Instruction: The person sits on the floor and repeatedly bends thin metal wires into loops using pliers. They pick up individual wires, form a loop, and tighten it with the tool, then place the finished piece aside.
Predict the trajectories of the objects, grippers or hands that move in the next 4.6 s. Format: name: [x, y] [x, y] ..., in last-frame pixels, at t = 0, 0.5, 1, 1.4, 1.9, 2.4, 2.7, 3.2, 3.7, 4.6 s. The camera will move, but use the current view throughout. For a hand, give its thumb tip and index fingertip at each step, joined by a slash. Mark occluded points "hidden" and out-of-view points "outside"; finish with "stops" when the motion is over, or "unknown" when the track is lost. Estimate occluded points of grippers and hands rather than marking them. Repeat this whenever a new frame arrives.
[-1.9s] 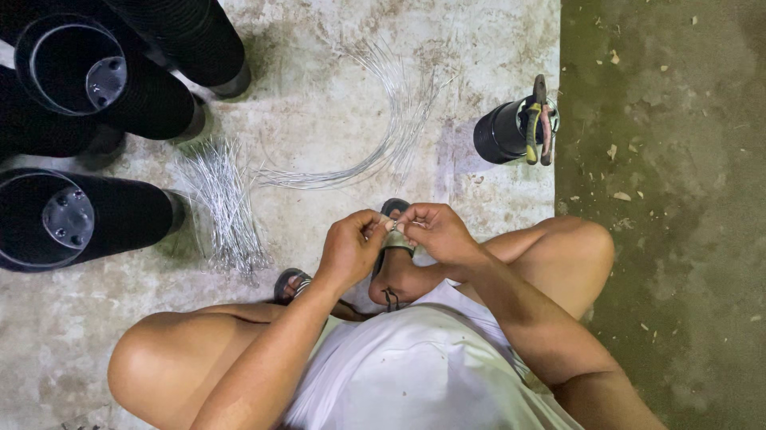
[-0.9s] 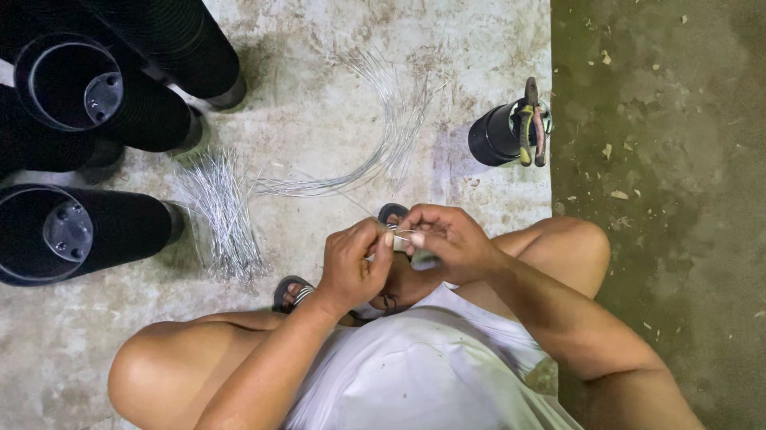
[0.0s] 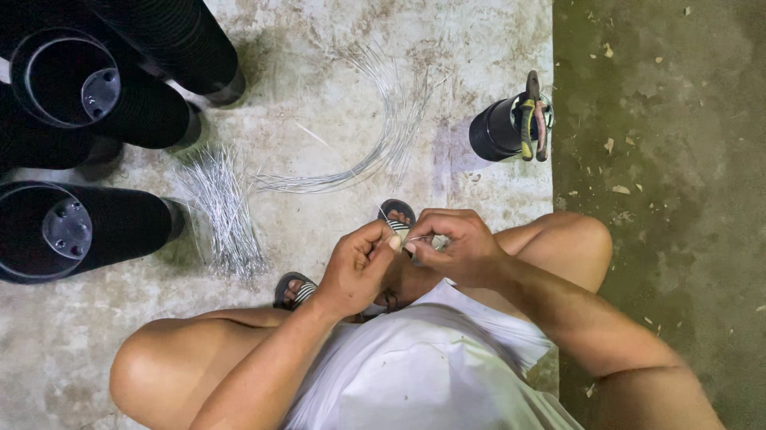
thin looped metal wire: [389, 225] [392, 235] [392, 242] [396, 235] [396, 218] [404, 227] [427, 219] [446, 191] [407, 183] [367, 167]
left hand: [397, 244]/[392, 256] [391, 247]/[388, 249] [393, 253]/[394, 247] [392, 242]/[396, 250] [387, 234]/[379, 204] [395, 238]/[400, 227] [400, 236]/[409, 224] [394, 243]/[395, 235] [383, 233]/[386, 228] [367, 216]/[382, 212]
right hand: [412, 248]/[413, 244] [418, 247]/[411, 237] [409, 244]/[411, 249] [405, 245]/[404, 240] [407, 223]/[404, 221] [420, 221]/[425, 235] [467, 187]/[479, 203] [505, 117]/[522, 143] [470, 73]/[467, 94] [416, 166]/[419, 172]

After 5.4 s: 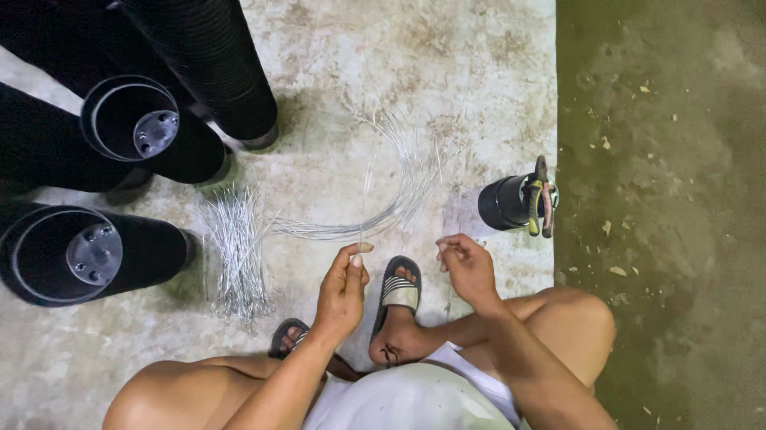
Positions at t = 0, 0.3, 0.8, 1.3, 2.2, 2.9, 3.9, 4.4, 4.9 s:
thin looped metal wire: [364, 210] [364, 224] [370, 232] [376, 249] [374, 276] [370, 284] [430, 228] [408, 244] [392, 250]
thin metal wire strand: [440, 229] [436, 252] [433, 254] [391, 244] [381, 255] [378, 262] [435, 226] [424, 228] [398, 246]
left hand: [359, 259]/[371, 249] [360, 261]/[374, 251] [368, 263]/[381, 255] [370, 259]/[385, 258] [375, 258]/[389, 265] [374, 257]/[389, 261] [384, 285]/[395, 296] [395, 275]/[395, 262] [381, 270]/[386, 258]
right hand: [447, 249]/[440, 246] [441, 272]/[436, 268] [435, 268]/[429, 264] [391, 253]/[390, 254] [383, 241]/[387, 246] [379, 245]/[384, 250] [480, 186]/[468, 184] [432, 223]/[426, 225] [404, 243]/[400, 244]

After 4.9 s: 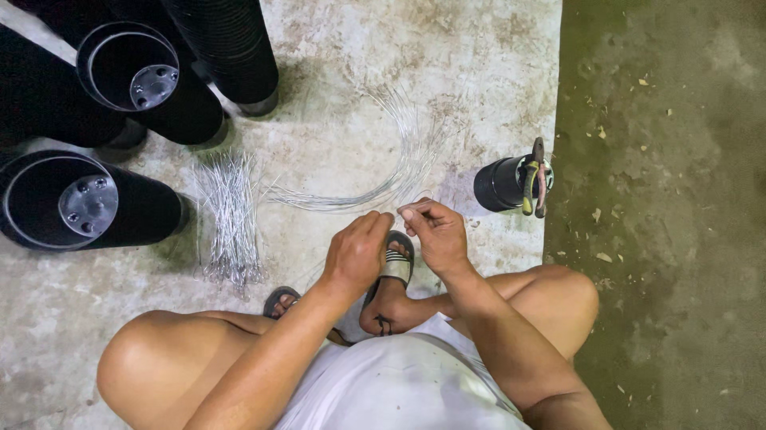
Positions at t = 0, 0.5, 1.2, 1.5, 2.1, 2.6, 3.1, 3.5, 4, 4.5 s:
thin looped metal wire: [394, 217] [397, 223] [403, 233] [404, 228] [407, 230] [400, 229] [393, 234] [399, 252] [397, 244] [402, 255]
thin metal wire strand: [400, 214] [408, 217] [409, 232] [409, 227] [413, 228] [405, 230] [397, 234] [405, 252] [402, 244] [408, 256]
left hand: [382, 235]/[388, 223] [391, 235]/[392, 232] [400, 239]/[399, 232] [397, 235]/[398, 228] [397, 236]/[404, 232] [389, 231]/[395, 229] [387, 238]/[387, 233] [391, 257]/[397, 252] [390, 245]/[389, 237] [391, 262]/[397, 257]
right hand: [406, 212]/[402, 214] [407, 222]/[403, 226] [416, 228]/[416, 234] [411, 225]/[411, 231] [426, 230]/[419, 227] [413, 234]/[413, 230] [403, 247]/[408, 243] [408, 241]/[404, 242] [408, 259]/[405, 252] [409, 247]/[406, 250]

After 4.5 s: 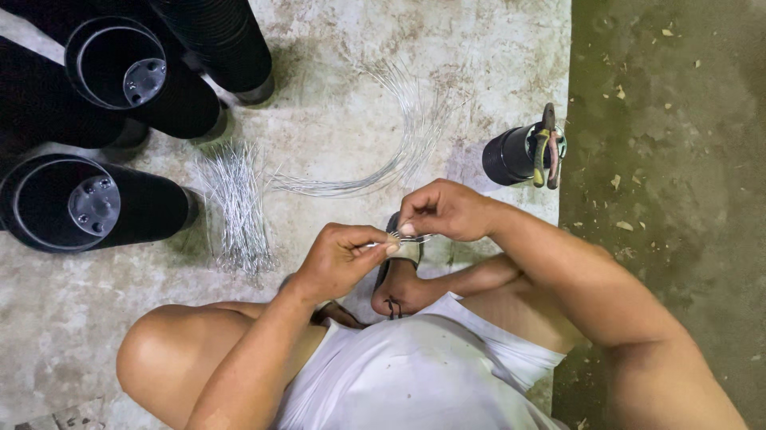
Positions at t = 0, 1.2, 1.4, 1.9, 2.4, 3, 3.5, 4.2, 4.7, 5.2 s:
pliers with yellow and pink handles: [547, 143] [547, 143] [547, 143] [547, 143] [547, 143] [547, 143] [548, 141] [436, 214] [406, 229] [404, 232]
thin looped metal wire: [400, 240] [401, 248] [400, 236] [398, 224] [402, 230] [412, 218] [397, 201] [374, 192] [373, 203] [373, 208]
thin metal wire strand: [406, 240] [404, 248] [405, 234] [402, 223] [406, 230] [416, 215] [400, 196] [375, 187] [375, 197] [376, 203]
left hand: [388, 248]/[395, 243] [393, 255]/[395, 245] [390, 242]/[389, 236] [390, 231]/[390, 224] [394, 234]/[396, 231] [400, 228]/[406, 220] [390, 214]/[397, 213] [364, 202]/[377, 207] [366, 217]/[381, 227] [364, 220]/[380, 232]
right hand: [406, 232]/[404, 235] [407, 240]/[408, 246] [409, 237]/[407, 241] [416, 227]/[410, 218] [417, 235]/[408, 221] [472, 183]/[480, 158] [529, 178]/[563, 155] [447, 237]/[440, 229] [421, 252]/[410, 233] [418, 254]/[408, 237]

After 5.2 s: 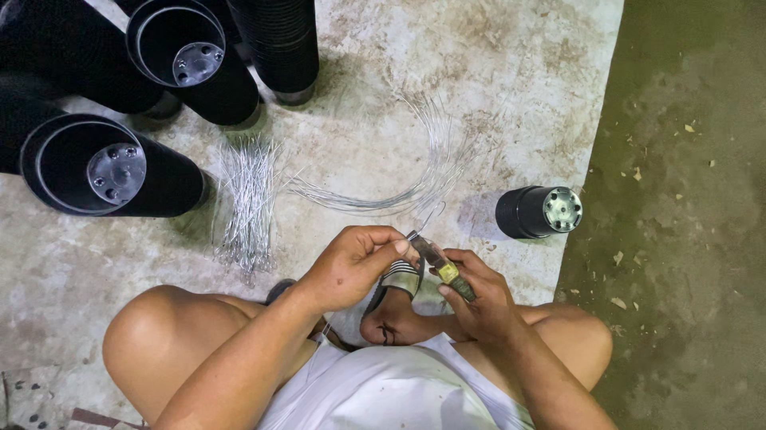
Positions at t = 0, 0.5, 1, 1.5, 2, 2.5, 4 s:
pliers with yellow and pink handles: [442, 265] [441, 269] [446, 273] [514, 209] [569, 201] [574, 210] [574, 210]
thin looped metal wire: [415, 234] [415, 239] [415, 245] [414, 226] [423, 226] [418, 225] [408, 258]
thin metal wire strand: [419, 231] [418, 235] [417, 243] [418, 224] [428, 223] [422, 222] [410, 258]
left hand: [405, 245]/[416, 259] [405, 248]/[417, 264] [407, 253]/[419, 270] [405, 239]/[408, 233] [411, 237]/[414, 228] [408, 236]/[411, 229] [399, 268]/[399, 268]
right hand: [442, 288]/[436, 268] [442, 293]/[436, 279] [441, 292]/[435, 282] [501, 235]/[509, 237] [550, 216]/[575, 219] [487, 219]/[487, 205] [419, 256]/[421, 258]

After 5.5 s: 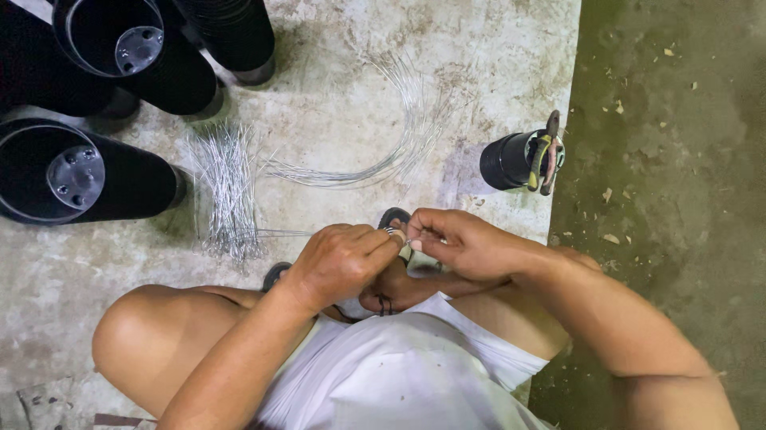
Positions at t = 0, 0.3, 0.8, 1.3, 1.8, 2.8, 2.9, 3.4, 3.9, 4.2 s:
pliers with yellow and pink handles: [546, 152] [546, 152] [546, 152] [546, 152] [546, 152] [558, 152] [554, 154] [513, 159] [413, 232] [406, 236]
thin looped metal wire: [401, 238] [399, 229] [402, 233] [402, 238] [410, 233] [389, 190] [399, 188] [379, 183] [369, 194] [369, 195]
thin metal wire strand: [405, 239] [403, 228] [406, 233] [407, 240] [419, 234] [390, 187] [402, 186] [382, 180] [373, 191] [372, 192]
left hand: [381, 259]/[395, 241] [388, 239]/[393, 230] [397, 241]/[396, 237] [392, 255]/[399, 248] [395, 239]/[398, 230] [382, 210]/[381, 203] [388, 207]/[389, 197] [369, 206]/[367, 193] [363, 213]/[361, 202] [362, 216]/[360, 205]
right hand: [411, 247]/[411, 247] [418, 243]/[413, 227] [413, 237]/[414, 228] [411, 235]/[411, 243] [442, 235]/[440, 237] [515, 174]/[556, 157] [523, 181]/[565, 164] [507, 187]/[517, 193] [420, 262]/[409, 258] [412, 265]/[404, 258]

